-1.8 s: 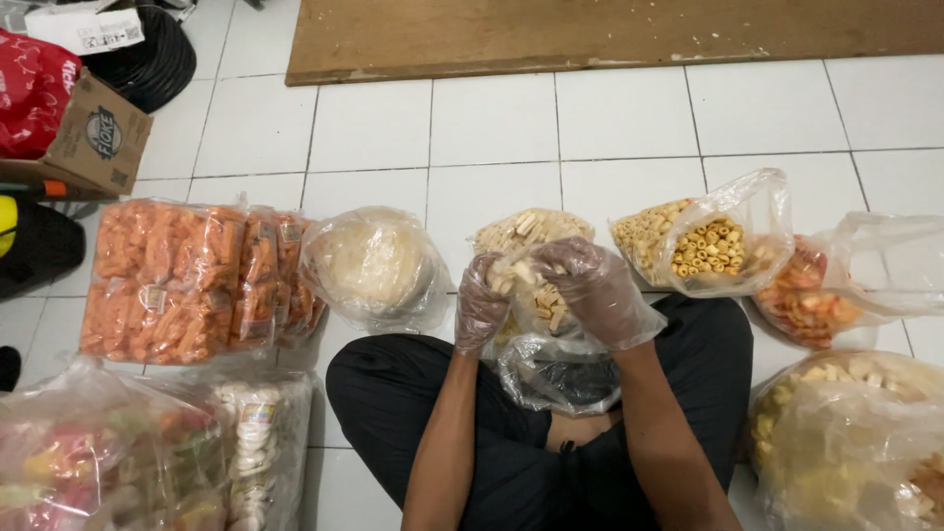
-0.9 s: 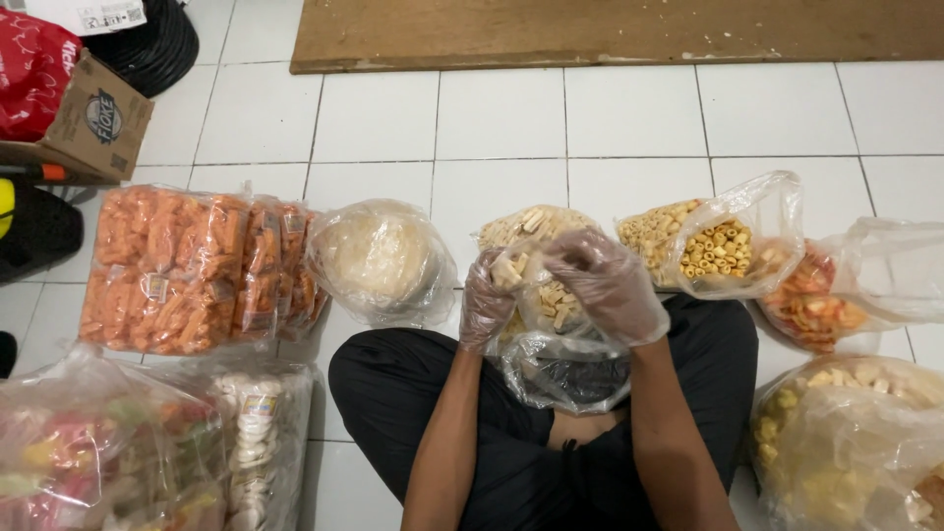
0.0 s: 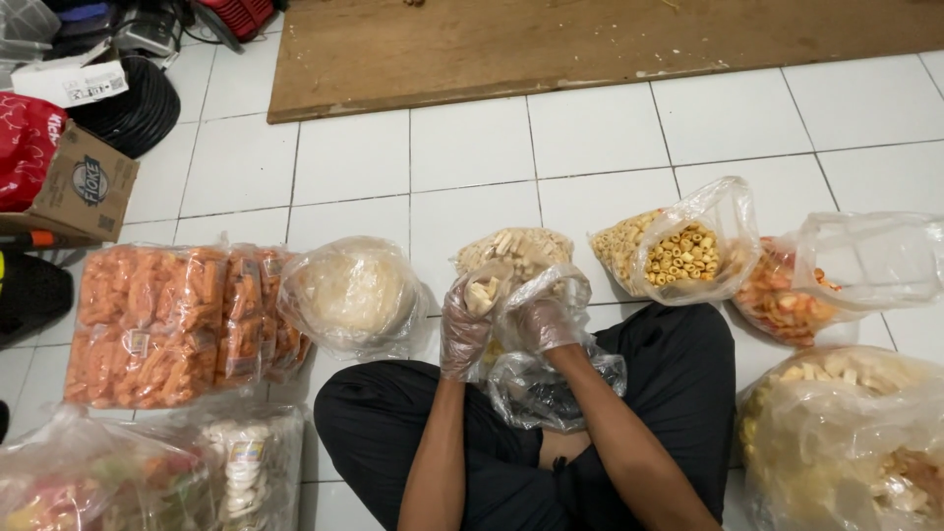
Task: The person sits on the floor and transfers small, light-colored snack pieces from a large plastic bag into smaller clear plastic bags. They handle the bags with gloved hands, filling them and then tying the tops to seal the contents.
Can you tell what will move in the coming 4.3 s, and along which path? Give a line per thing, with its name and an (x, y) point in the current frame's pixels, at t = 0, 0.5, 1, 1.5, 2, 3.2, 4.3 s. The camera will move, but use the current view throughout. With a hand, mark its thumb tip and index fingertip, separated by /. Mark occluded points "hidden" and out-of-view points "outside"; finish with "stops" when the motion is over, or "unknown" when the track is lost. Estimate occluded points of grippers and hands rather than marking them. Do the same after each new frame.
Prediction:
left hand: (490, 300)/(471, 277) (488, 299)/(476, 278) (491, 298)/(476, 281) (494, 297)/(482, 277) (495, 298)/(480, 277) (501, 292)/(493, 293) (506, 300)/(491, 299)
right hand: (515, 336)/(524, 332) (522, 332)/(523, 326) (547, 301)/(549, 294) (518, 289)/(520, 290) (504, 291)/(504, 290) (522, 303)/(518, 304) (532, 291)/(538, 288)

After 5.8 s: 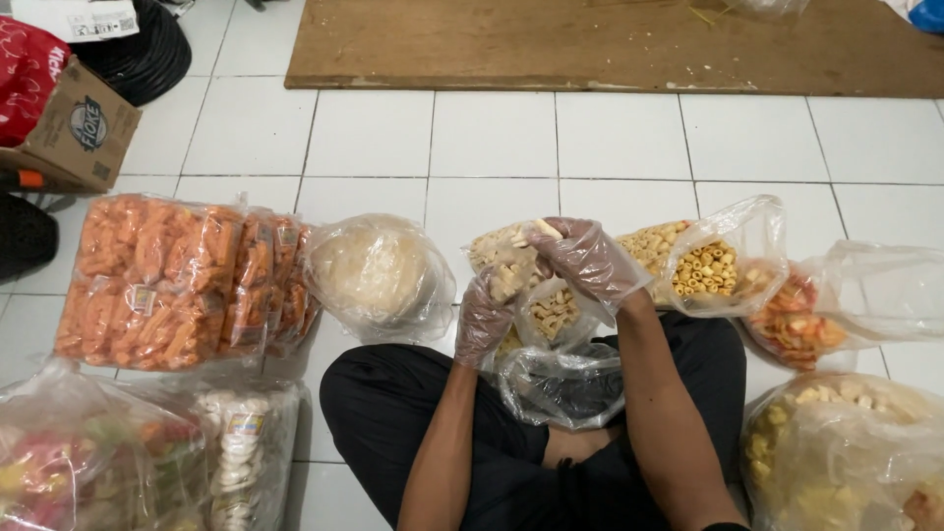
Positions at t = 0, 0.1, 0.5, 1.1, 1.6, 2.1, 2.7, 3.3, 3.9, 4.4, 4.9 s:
small clear bag of pale snack sticks: (509, 274) (508, 276) (510, 274) (513, 272) (511, 276) (512, 276) (510, 277) (511, 273) (509, 278) (502, 273) (490, 271)
handful of pale snack sticks: (544, 232) (543, 232) (539, 244) (543, 234) (549, 230) (533, 238) (532, 246) hidden hidden hidden hidden
right hand: (523, 238)/(530, 260) (521, 239)/(529, 261) (545, 269)/(545, 270) (560, 242)/(552, 239) (536, 235)/(530, 242) (561, 236)/(522, 240) (558, 232)/(565, 211) (523, 234)/(522, 236) (520, 245)/(519, 247) (545, 283)/(548, 282) (533, 328)/(545, 328)

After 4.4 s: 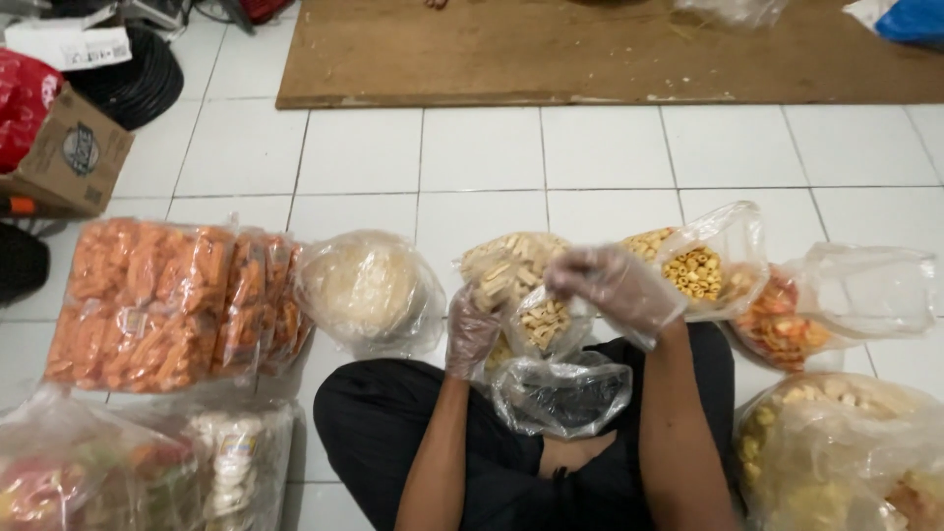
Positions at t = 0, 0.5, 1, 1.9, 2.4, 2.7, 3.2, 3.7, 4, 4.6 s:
left hand: (510, 306)/(495, 285) (509, 292)/(505, 283) (516, 301)/(504, 288) (524, 305)/(494, 287) stops
right hand: (537, 291)/(541, 290) (528, 337)/(541, 337) (513, 355)/(522, 360) (519, 340)/(529, 346) (528, 338)/(533, 343) (551, 336)/(554, 345) (574, 289)/(566, 284) (498, 248)/(504, 243) (495, 235)/(501, 241) (469, 249)/(478, 250)

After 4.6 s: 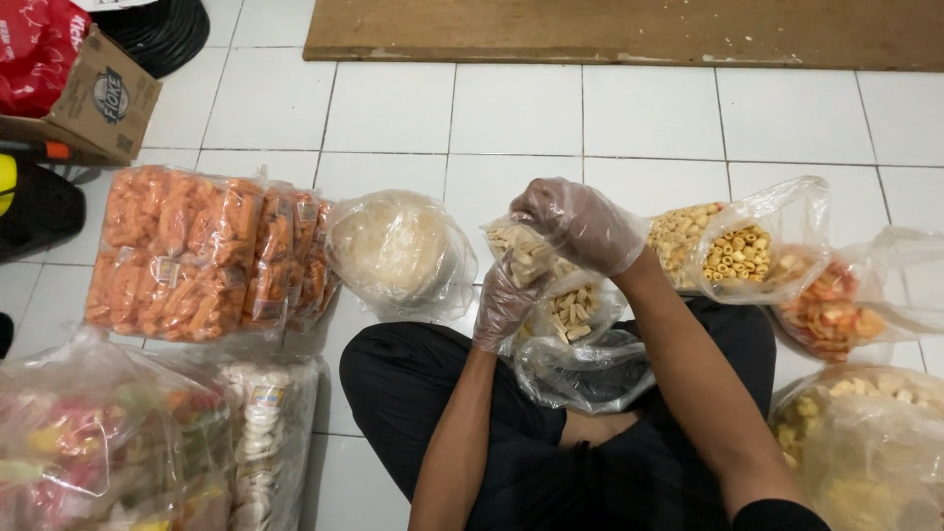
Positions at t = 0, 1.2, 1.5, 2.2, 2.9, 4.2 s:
small clear bag of pale snack sticks: (524, 252) (529, 258) (523, 255) (535, 318) (566, 334) (568, 353)
left hand: (560, 279)/(532, 251) (559, 276)/(535, 251) (553, 271)/(533, 251) (570, 354)/(576, 310) (544, 331)/(556, 327) (531, 309)/(552, 302)
right hand: (507, 217)/(516, 219) (550, 240)/(552, 239) (581, 324)/(587, 320) (616, 341)/(612, 302) (605, 344)/(614, 332) (564, 323)/(589, 285)

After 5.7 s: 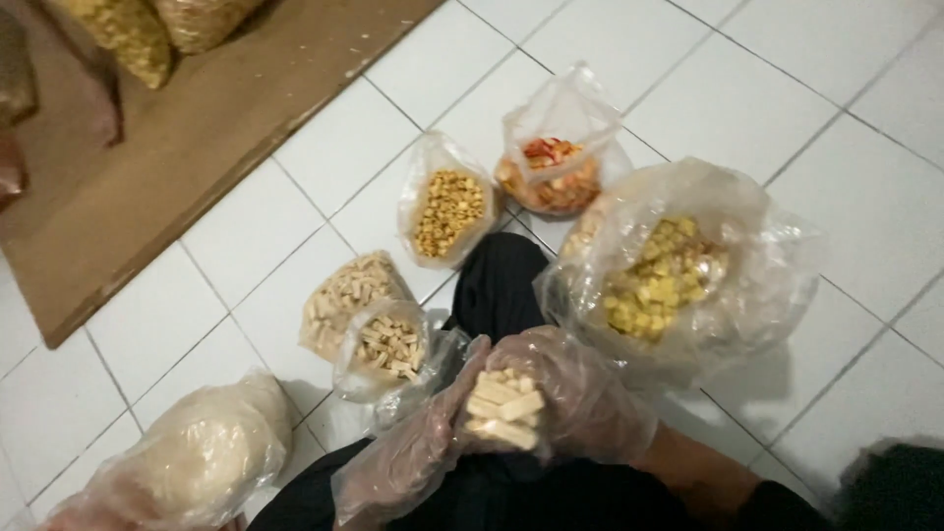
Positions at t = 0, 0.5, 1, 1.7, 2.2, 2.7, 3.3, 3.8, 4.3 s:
small clear bag of pale snack sticks: (503, 409) (654, 292) hidden hidden hidden hidden hidden hidden hidden
round clear bag of plastic packets: (192, 457) (192, 457) (192, 457) (192, 457) (192, 457) (231, 473) (252, 442) (223, 464) (232, 465)
left hand: (445, 377)/(483, 346) (644, 274)/(591, 201) (603, 240)/(621, 204) (446, 339)/(432, 300) outside outside (201, 506)/(164, 528) (202, 504)/(174, 501) (225, 468)/(213, 479)
right hand: (496, 419)/(494, 363) (672, 321)/(668, 301) (654, 252)/(653, 221) (552, 279)/(545, 258) (309, 362)/(287, 363) (258, 500)/(257, 501) (275, 461)/(263, 454) (270, 461)/(265, 468) (289, 346)/(293, 348)

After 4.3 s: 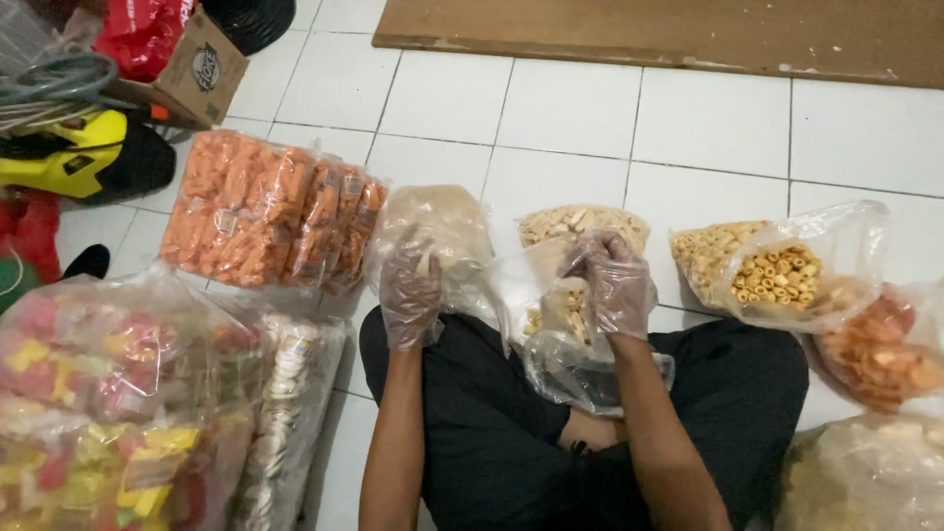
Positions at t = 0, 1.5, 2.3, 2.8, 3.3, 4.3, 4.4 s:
empty small clear plastic bag: (534, 288) (431, 264) (630, 297) (629, 297) (602, 303) (573, 289) (574, 288)
left hand: (440, 244)/(426, 240) (395, 270)/(405, 257) (460, 219)/(401, 180) (396, 225)/(391, 219) (524, 285)/(513, 243) (564, 289)/(557, 268) (557, 284)/(548, 272)
right hand: (582, 234)/(579, 237) (422, 215)/(429, 212) (691, 247)/(688, 246) (688, 244)/(677, 250) (633, 270)/(643, 252) (628, 243)/(627, 242) (629, 248)/(630, 245)

